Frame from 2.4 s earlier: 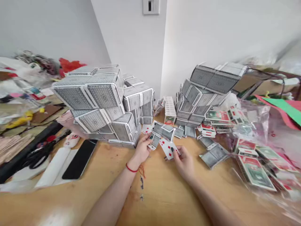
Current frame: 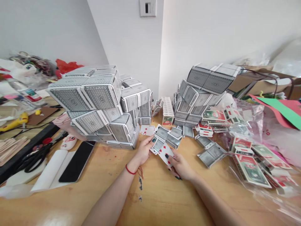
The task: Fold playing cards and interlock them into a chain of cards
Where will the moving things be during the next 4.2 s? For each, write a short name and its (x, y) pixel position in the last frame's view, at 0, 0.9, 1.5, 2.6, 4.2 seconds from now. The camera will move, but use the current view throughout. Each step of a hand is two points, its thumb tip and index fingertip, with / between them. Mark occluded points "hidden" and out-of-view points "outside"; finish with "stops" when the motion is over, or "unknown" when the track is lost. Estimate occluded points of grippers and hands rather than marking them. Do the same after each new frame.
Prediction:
left hand: (156, 142)/(158, 136) (157, 143)/(159, 138) (155, 140)/(157, 138) (160, 146)/(160, 149) (159, 146)/(160, 148)
right hand: (166, 155)/(165, 156) (167, 157)/(169, 164) (170, 149)/(169, 155) (170, 149)/(172, 158) (169, 149)/(172, 159)

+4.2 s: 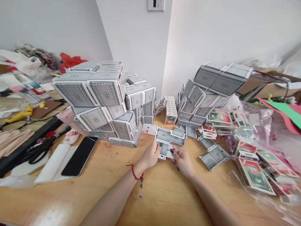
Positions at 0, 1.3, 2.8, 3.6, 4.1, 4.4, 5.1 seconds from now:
chain of interlocked folded cards: (169, 138) (172, 141) (170, 140) (170, 139) (163, 135) (165, 135) (166, 137)
red diamond playing card: (169, 151) (169, 153) (168, 152) (168, 152) (166, 146) (167, 148) (163, 148)
left hand: (161, 146)/(162, 147) (163, 149)/(163, 150) (160, 144)/(160, 149) (161, 147)/(160, 149) (158, 141)/(158, 143) (160, 142)/(161, 140) (159, 144)/(161, 144)
right hand: (171, 149)/(174, 159) (169, 151)/(174, 160) (168, 152)/(170, 158) (169, 152)/(171, 160) (168, 145)/(162, 152) (163, 149)/(163, 154) (163, 147)/(159, 153)

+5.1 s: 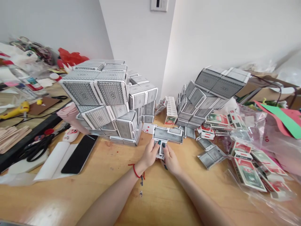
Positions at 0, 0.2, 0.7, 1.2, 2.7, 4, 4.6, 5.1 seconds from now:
chain of interlocked folded cards: (166, 136) (166, 136) (167, 137) (169, 137) (166, 151) (166, 164) stops
diamond playing card with white face: (148, 128) (148, 128) (148, 128) (148, 128) (148, 128) (148, 128) (153, 128) (159, 130)
left hand: (159, 143)/(161, 143) (162, 146)/(161, 142) (161, 144)/(162, 143) (163, 146)/(163, 147) (162, 146)/(157, 132) (159, 146)/(164, 143) (159, 140)/(156, 129) (161, 137)/(157, 129)
right hand: (164, 146)/(159, 152) (163, 146)/(160, 152) (165, 145)/(162, 153) (166, 145)/(164, 155) (174, 146)/(170, 143) (176, 144)/(175, 154) (175, 141)/(174, 142) (167, 134)/(165, 133)

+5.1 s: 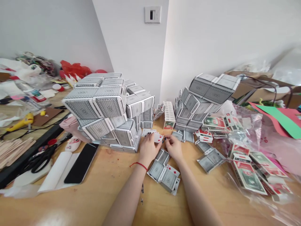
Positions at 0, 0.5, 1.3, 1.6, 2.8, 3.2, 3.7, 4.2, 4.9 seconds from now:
diamond playing card with white face: (157, 137) (159, 138) (159, 140) (158, 138) (159, 138) (159, 138) (160, 140) (160, 144) (162, 144)
diamond playing card with white face: hidden hidden (166, 134) (167, 135) (168, 139) (167, 139) (166, 139) (171, 140) (169, 140)
left hand: (160, 142)/(156, 135) (160, 142)/(159, 137) (162, 146)/(158, 132) (159, 144)/(158, 132) (159, 144)/(157, 133) (159, 142)/(159, 132) (154, 140)/(157, 132) (161, 148)/(158, 138) (156, 138)/(153, 135)
right hand: (166, 140)/(164, 138) (172, 139)/(171, 133) (172, 137)/(172, 134) (174, 136)/(175, 136) (177, 138)/(174, 135) (174, 137)/(172, 135) (171, 138)/(170, 136) (181, 138)/(179, 134) (171, 136)/(170, 135)

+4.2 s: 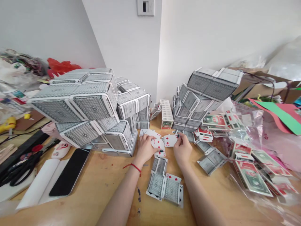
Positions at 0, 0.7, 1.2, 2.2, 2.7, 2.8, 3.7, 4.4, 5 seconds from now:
left hand: (159, 150)/(155, 139) (154, 140)/(150, 137) (154, 138)/(154, 136) (157, 141)/(156, 139) (157, 141)/(157, 139) (156, 142)/(157, 139) (157, 143)/(158, 139) (158, 144)/(158, 139) (154, 140)/(156, 138)
right hand: (180, 138)/(178, 134) (170, 137)/(168, 136) (165, 140)/(164, 139) (165, 139)/(164, 141) (164, 140)/(164, 141) (164, 140)/(164, 141) (163, 143)/(163, 145) (163, 143)/(161, 142) (165, 142)/(164, 142)

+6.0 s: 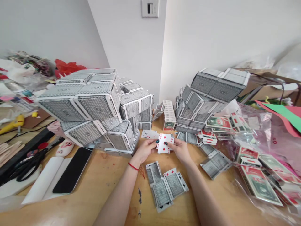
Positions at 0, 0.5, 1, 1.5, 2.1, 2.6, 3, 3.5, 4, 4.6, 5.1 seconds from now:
left hand: (160, 143)/(162, 140) (162, 143)/(162, 140) (160, 142)/(160, 145) (158, 141)/(158, 145) (158, 140)/(158, 151) (160, 143)/(155, 149) (158, 142)/(154, 148) (162, 145)/(161, 151) (158, 145)/(158, 147) stops

